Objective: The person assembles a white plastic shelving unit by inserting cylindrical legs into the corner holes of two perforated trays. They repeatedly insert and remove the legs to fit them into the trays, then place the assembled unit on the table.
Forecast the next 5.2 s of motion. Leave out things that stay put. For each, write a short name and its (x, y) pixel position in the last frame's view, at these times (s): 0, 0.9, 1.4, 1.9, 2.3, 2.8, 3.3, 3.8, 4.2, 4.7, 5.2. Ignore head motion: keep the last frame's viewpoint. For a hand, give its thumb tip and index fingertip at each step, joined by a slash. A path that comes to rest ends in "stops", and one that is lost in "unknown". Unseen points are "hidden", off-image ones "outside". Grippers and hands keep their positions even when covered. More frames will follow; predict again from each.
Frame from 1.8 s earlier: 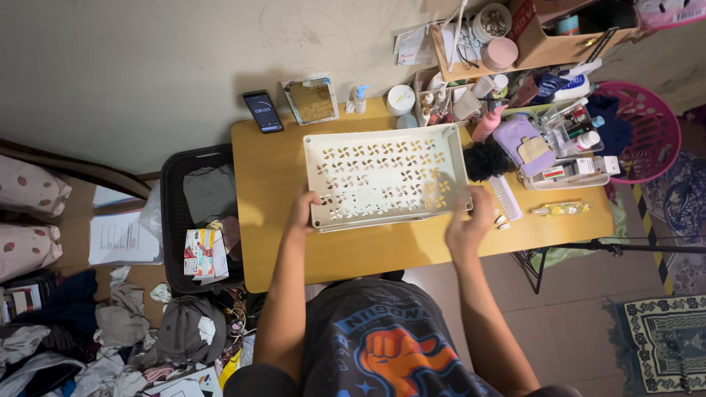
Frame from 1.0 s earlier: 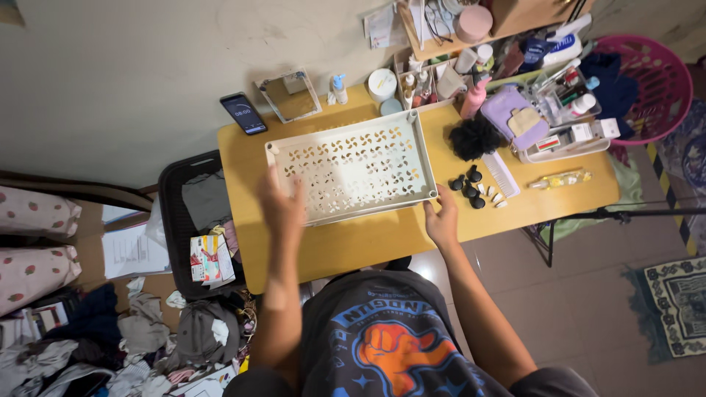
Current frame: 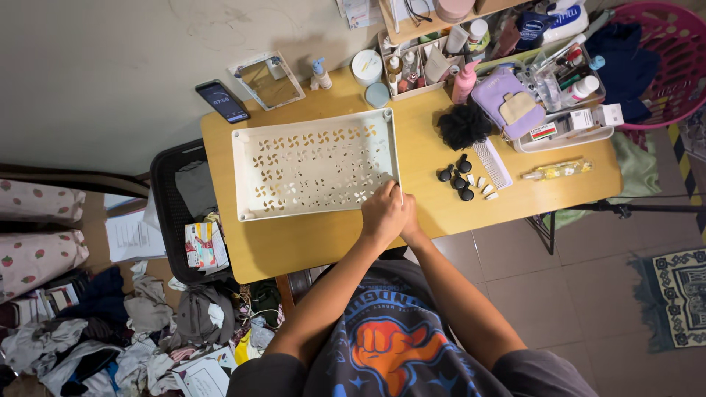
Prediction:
white perforated tray: (317, 164) (316, 170) (314, 171) (323, 181) (332, 185) (327, 191) (326, 190) (325, 189) (333, 185) (338, 183) (337, 193)
left hand: (403, 196)/(397, 196) (396, 210)/(391, 208) (403, 188)/(386, 188) (411, 162)/(403, 167) (415, 187)/(412, 184) (417, 187)/(411, 189) (416, 186)/(410, 191) (416, 180)/(412, 184) (426, 171)/(419, 175) (430, 172)/(413, 176) (267, 150)/(267, 152)
right hand: (382, 203)/(389, 204) (383, 223)/(381, 218) (395, 156)/(397, 137) (397, 168)/(401, 167) (402, 181)/(407, 183) (401, 183)/(408, 187) (398, 185)/(407, 187) (402, 176)/(408, 180) (407, 175)/(412, 180) (411, 177)/(416, 172) (421, 165)/(422, 150)

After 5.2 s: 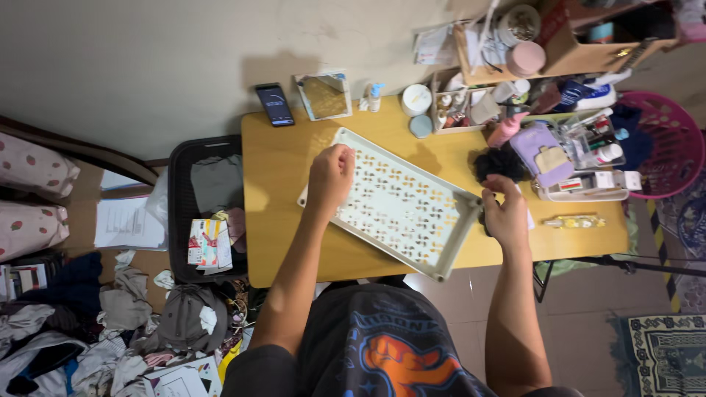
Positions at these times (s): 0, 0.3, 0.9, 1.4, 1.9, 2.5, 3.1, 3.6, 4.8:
white perforated tray: (392, 204) (392, 204) (395, 206) (394, 216) (393, 224) (388, 216) (402, 205) (398, 187) (462, 188)
white perforated tray with legs: hidden hidden hidden hidden hidden hidden (307, 203) hidden (386, 225)
left hand: (354, 153)/(350, 154) (308, 147)/(308, 145) (334, 150)/(336, 135) (330, 160)/(338, 157) (330, 152)/(340, 162) (293, 149)/(304, 148) (341, 202)/(333, 171) (348, 176)/(350, 152) (356, 234)/(346, 228)
right hand: (486, 192)/(489, 179) (405, 173)/(408, 159) (336, 140)/(343, 127) (313, 142)/(330, 153) (309, 153)/(325, 155) (307, 136)/(328, 154) (416, 78)/(424, 110) (488, 163)/(476, 166) (508, 234)/(495, 209)

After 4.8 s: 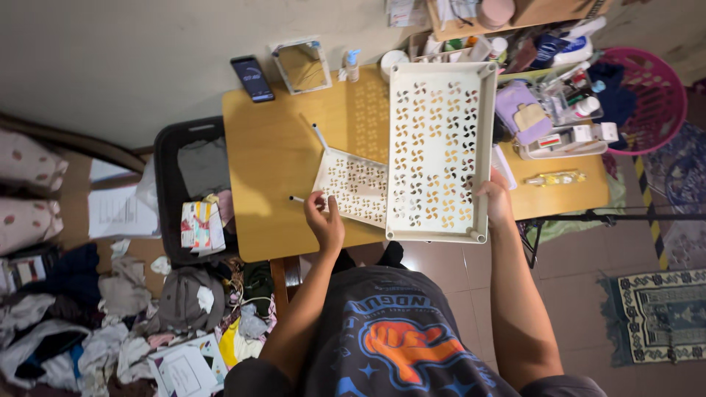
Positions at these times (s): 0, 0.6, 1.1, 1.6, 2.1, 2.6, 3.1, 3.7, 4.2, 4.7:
white perforated tray: (440, 152) (417, 151) (398, 157) (364, 167) (354, 178) (433, 132) (460, 126) (471, 123) (467, 137) (448, 132)
white perforated tray with legs: (364, 191) (352, 193) (332, 184) (312, 163) (318, 168) stops
left hand: (332, 199)/(322, 194) (289, 195)/(279, 190) (266, 164)/(268, 166) (256, 124)/(255, 117) (261, 124)/(235, 113) (358, 151)/(367, 128) (403, 171)/(387, 136) (406, 172)/(390, 136) (417, 163)/(396, 130) (458, 168)/(467, 171)
right hand: (481, 191)/(469, 168) (455, 187)/(444, 162) (431, 199)/(425, 173) (393, 214)/(389, 190) (383, 224)/(380, 201) (469, 206)/(467, 169) (509, 186)/(496, 147) (514, 189)/(504, 147) (496, 198)/(510, 148) (434, 201)/(474, 162)

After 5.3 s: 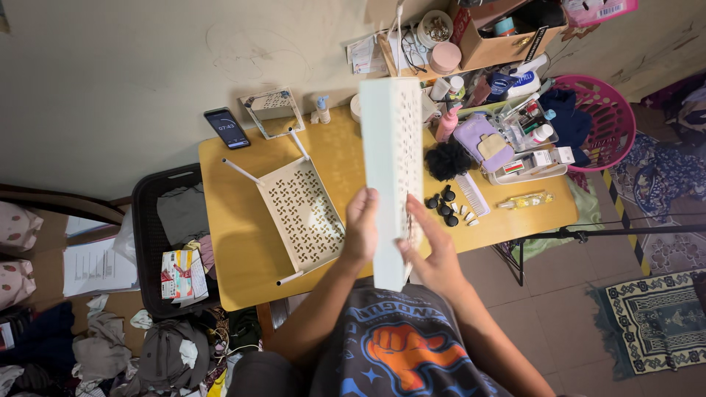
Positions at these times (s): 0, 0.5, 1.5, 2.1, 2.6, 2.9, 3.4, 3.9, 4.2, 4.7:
white perforated tray: (393, 182) (399, 177) (416, 173) (426, 186) (397, 210) (401, 223) (396, 226) (393, 217) (396, 212) (397, 210)
left hand: (373, 192)/(391, 191) (334, 183)/(358, 179) (360, 189)/(366, 172) (374, 197)/(390, 201) (388, 209)/(391, 203) (394, 231)/(385, 218) (378, 236)/(375, 227) (370, 226)/(369, 225) (374, 222)/(373, 220) (387, 235)/(382, 225)
right hand: (404, 241)/(415, 203) (463, 192)/(442, 187) (479, 197)/(458, 195) (486, 193)/(463, 185) (398, 250)/(406, 222) (392, 265)/(393, 239) (441, 244)/(442, 239) (434, 241)/(433, 236) (437, 240)/(435, 233) (433, 235)/(439, 226)

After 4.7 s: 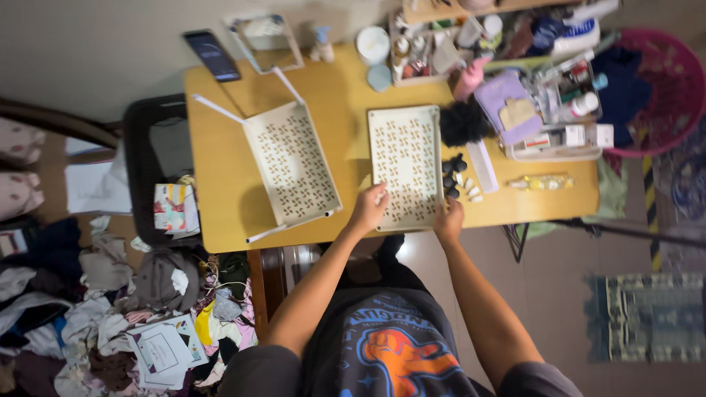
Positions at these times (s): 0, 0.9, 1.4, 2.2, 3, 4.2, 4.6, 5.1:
white perforated tray with legs: (292, 164) (296, 161) (289, 152) (272, 156) (282, 159) stops
white cylindrical leg: (333, 212) (334, 202) (333, 190) (344, 193) (344, 193) (344, 193) (340, 189) (331, 188)
left hand: (388, 195)/(385, 183) (236, 122)/(233, 110) (230, 105)/(230, 100) (198, 170)/(197, 166) (218, 192)/(191, 175) (324, 208)/(329, 192) (342, 195)/(350, 181) (337, 192)/(343, 186)
right hand: (440, 201)/(448, 193) (329, 205)/(345, 196) (331, 189)/(335, 190) (337, 121)/(339, 118) (368, 186)/(376, 180) (346, 207)/(358, 199) (336, 192)/(343, 185) (325, 187)/(330, 180)

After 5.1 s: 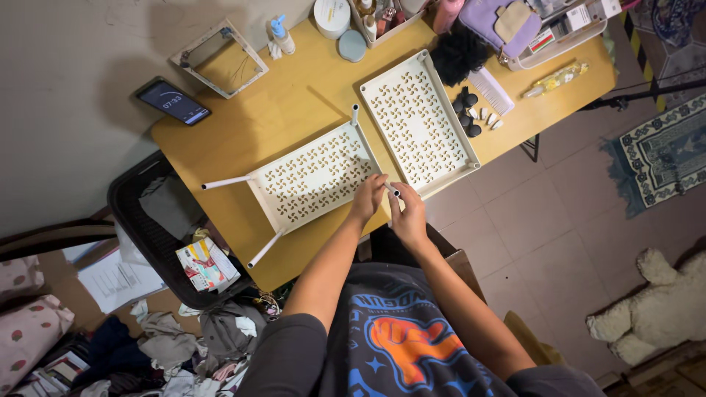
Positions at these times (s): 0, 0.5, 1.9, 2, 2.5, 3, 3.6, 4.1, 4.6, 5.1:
white cylindrical leg: (392, 190) (392, 191) (400, 192) (414, 197) (479, 197) (454, 169) (454, 153) (457, 154) (437, 126) (437, 120)
left hand: (383, 186)/(386, 177) (384, 183)/(388, 174) (386, 184)/(388, 177) (386, 185)/(388, 172) (433, 192)/(440, 168) (443, 167)/(452, 150) (460, 157)/(465, 141) (460, 158)/(460, 153) (443, 149)/(439, 140) (437, 152)/(431, 145)
right hand: (390, 193)/(392, 183) (386, 190)/(386, 187) (390, 193)/(396, 200) (406, 198)/(408, 205) (550, 206)/(525, 227) (534, 199)/(522, 196) (475, 208)/(478, 193) (473, 193)/(476, 184) (453, 158)/(450, 142) (452, 152)/(450, 137)

